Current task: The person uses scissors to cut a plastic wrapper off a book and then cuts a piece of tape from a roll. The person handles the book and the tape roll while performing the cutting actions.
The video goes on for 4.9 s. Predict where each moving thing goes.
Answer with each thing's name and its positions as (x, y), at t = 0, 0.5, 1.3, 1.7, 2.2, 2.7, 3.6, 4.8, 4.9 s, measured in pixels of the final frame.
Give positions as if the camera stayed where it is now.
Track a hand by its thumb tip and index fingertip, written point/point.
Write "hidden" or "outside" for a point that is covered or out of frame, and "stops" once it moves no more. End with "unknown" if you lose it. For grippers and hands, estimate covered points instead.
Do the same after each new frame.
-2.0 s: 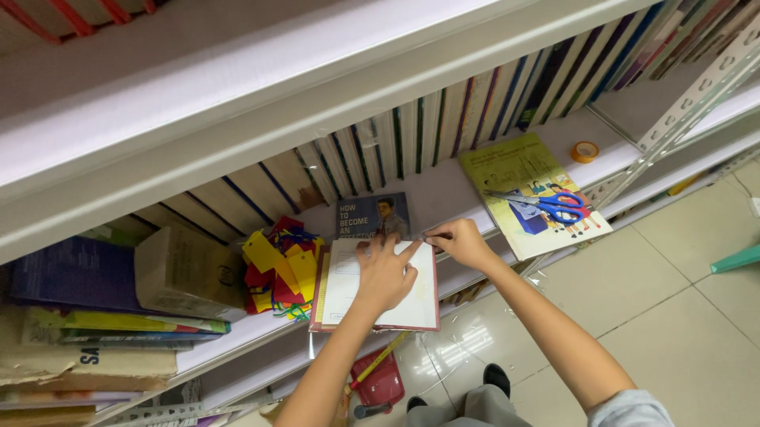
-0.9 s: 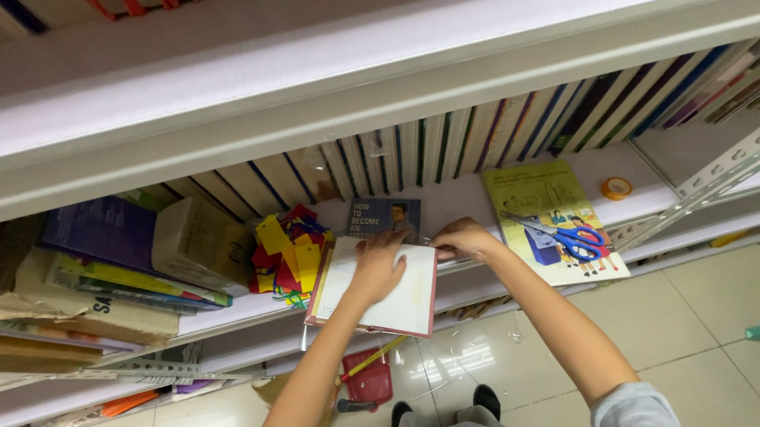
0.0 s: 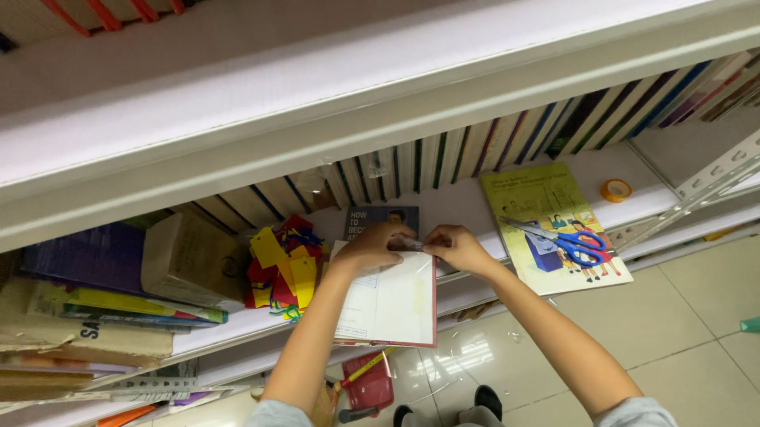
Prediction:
open red hardcover book with clear plastic wrap: (382, 294) (376, 291) (361, 281) (361, 281) (366, 271) (372, 270) (374, 270) (370, 274) (369, 276)
left hand: (399, 262)/(412, 236) (413, 250)/(396, 224) (377, 226)/(368, 224) (377, 224)/(369, 221) (376, 217)/(377, 214) (379, 214)/(377, 213) (378, 215)/(374, 213) (373, 238)/(377, 229) (371, 240)/(380, 227)
right hand: (425, 249)/(426, 247) (419, 234)/(421, 229) (380, 216)/(379, 211) (380, 218)/(379, 213) (382, 203)/(381, 205) (387, 204)/(387, 207) (387, 209)/(386, 205) (397, 224)/(395, 218) (397, 232)/(397, 227)

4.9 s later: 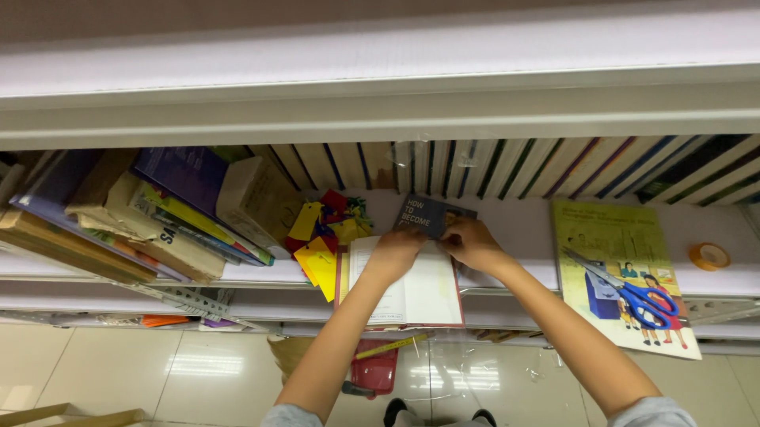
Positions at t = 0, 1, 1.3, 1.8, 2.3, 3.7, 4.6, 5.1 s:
left hand: (413, 247)/(426, 237) (443, 264)/(437, 240) (438, 260)/(433, 235) (438, 258)/(432, 250) (434, 262)/(432, 255) (434, 264)/(434, 259) (423, 270)/(429, 247) (427, 270)/(433, 251)
right hand: (442, 248)/(443, 242) (445, 254)/(443, 245) (445, 252)/(442, 244) (446, 260)/(441, 252) (449, 259)/(449, 251) (448, 265)/(449, 247) (445, 267)/(444, 256) (446, 266)/(447, 258)

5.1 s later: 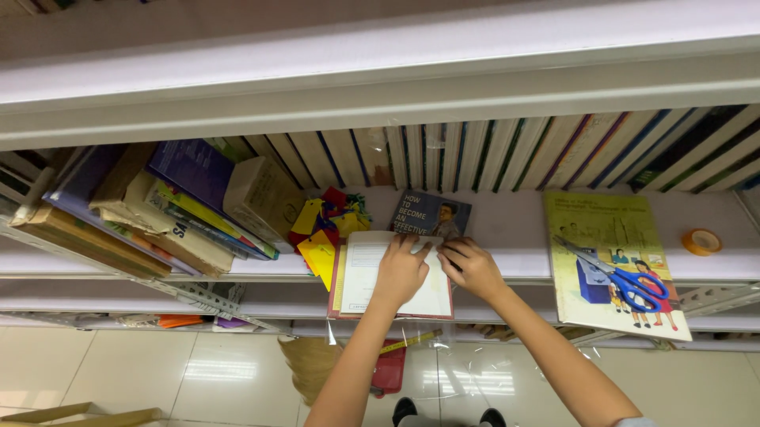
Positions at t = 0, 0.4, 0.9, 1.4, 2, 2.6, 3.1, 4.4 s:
blue-handled scissors: (621, 279) (621, 279) (621, 279) (621, 279) (621, 279) (621, 279) (617, 287) (582, 276)
left hand: (424, 263)/(430, 245) (423, 263)/(430, 245) (424, 264)/(423, 252) (425, 271)/(423, 249) (424, 274)/(411, 250) (420, 282)/(410, 251) (419, 284)/(410, 253) (528, 300)/(529, 269)
right hand: (441, 258)/(443, 250) (442, 259)/(440, 249) (443, 259)/(438, 246) (443, 259)/(438, 245) (443, 261)/(435, 248) (439, 266)/(432, 252) (589, 281)/(602, 261) (642, 277)/(646, 268)

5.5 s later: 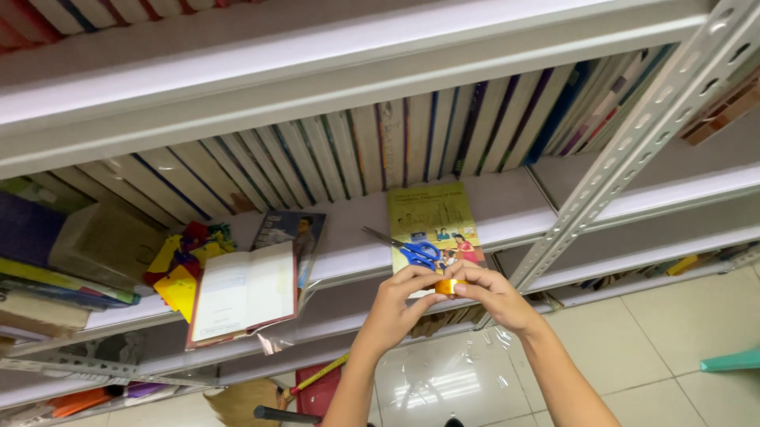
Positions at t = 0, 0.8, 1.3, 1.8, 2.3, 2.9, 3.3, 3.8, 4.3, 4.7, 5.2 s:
orange tape roll: (446, 287) (404, 275) (441, 320) outside outside (397, 336) (356, 339) (344, 314) (380, 287) (390, 275) (366, 281)
left hand: (440, 298)/(442, 279) (386, 285)/(397, 263) (424, 334)/(434, 310) outside outside (391, 382)/(382, 363) (327, 358)/(341, 333) (322, 337)/(332, 309) (363, 299)/(368, 277) (379, 289)/(383, 267) (357, 290)/(358, 269)
right hand: (456, 289)/(449, 291) (421, 281)/(410, 281) (457, 323)/(451, 318) outside outside (421, 350)/(411, 342) (372, 331)/(363, 334) (368, 317)/(356, 315) (402, 286)/(387, 286) (405, 274)/(396, 278) (383, 275)/(373, 283)

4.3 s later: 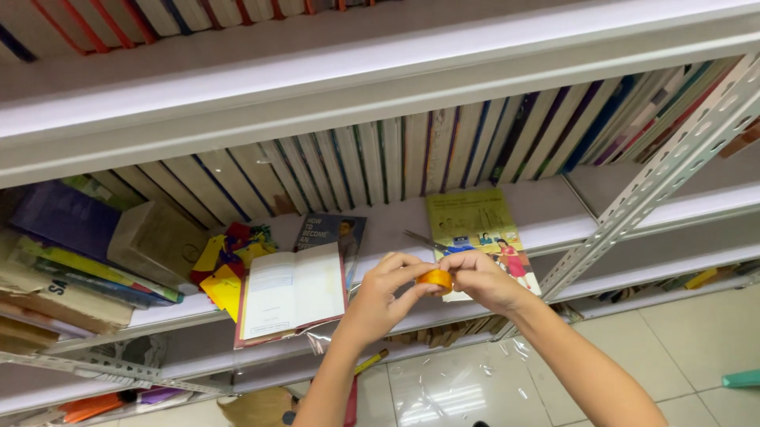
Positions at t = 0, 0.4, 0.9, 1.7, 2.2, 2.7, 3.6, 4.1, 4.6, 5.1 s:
orange tape roll: (436, 281) (444, 270) (422, 275) (403, 256) (416, 246) (435, 266) (449, 245) (424, 188) (427, 178) (419, 179)
left hand: (427, 290)/(432, 269) (441, 281)/(444, 260) (420, 281)/(419, 262) (398, 251)/(384, 235) (422, 271)/(425, 249) (433, 290)/(441, 273) (450, 264)/(444, 251) (436, 193)/(425, 198) (438, 185)/(411, 167) (425, 186)/(414, 160)
right hand: (455, 280)/(440, 281) (456, 270)/(446, 274) (437, 270)/(427, 277) (426, 262)/(412, 227) (440, 250)/(430, 229) (457, 259)/(451, 250) (476, 227)/(481, 222) (441, 122)/(448, 116) (433, 106)/(455, 93) (473, 131)/(492, 122)

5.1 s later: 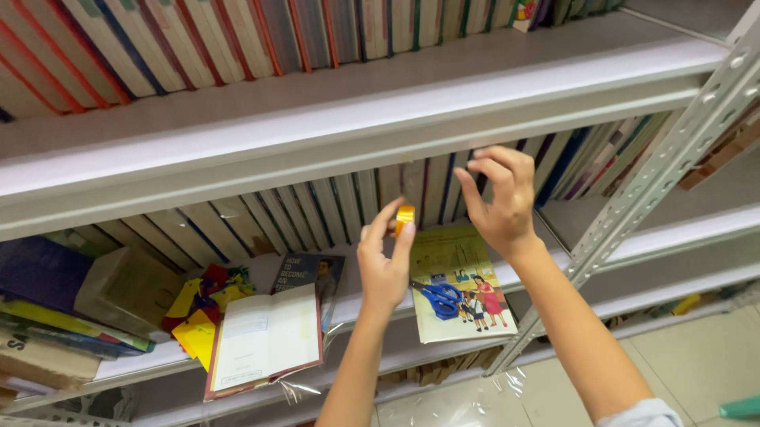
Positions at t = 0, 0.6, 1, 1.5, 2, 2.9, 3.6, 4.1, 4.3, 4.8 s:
orange tape roll: (405, 219) (403, 225) (403, 224) (402, 226) (398, 232) (452, 279) (440, 255) (437, 215) stops
blue-handled scissors: (436, 297) (440, 299) (469, 269) (487, 243) (475, 241) (497, 247) (480, 227) (444, 189) (443, 181) (485, 185)
left hand: (411, 226)/(400, 201) (411, 233)/(401, 208) (409, 231)/(399, 205) (409, 232)/(399, 208) (404, 236)/(395, 214) (462, 285)/(457, 260) (450, 263)/(433, 247) (445, 217)/(434, 223) (443, 215)/(432, 220) (441, 222)/(420, 199)
right hand: (455, 173)/(473, 165) (446, 319)/(453, 308) (481, 281)/(481, 274) (492, 262)/(497, 247) (494, 253)/(487, 244) (476, 272)/(471, 257) (472, 236)/(468, 221) (450, 185)/(441, 163) (450, 179)/(449, 161) (481, 195)/(496, 189)

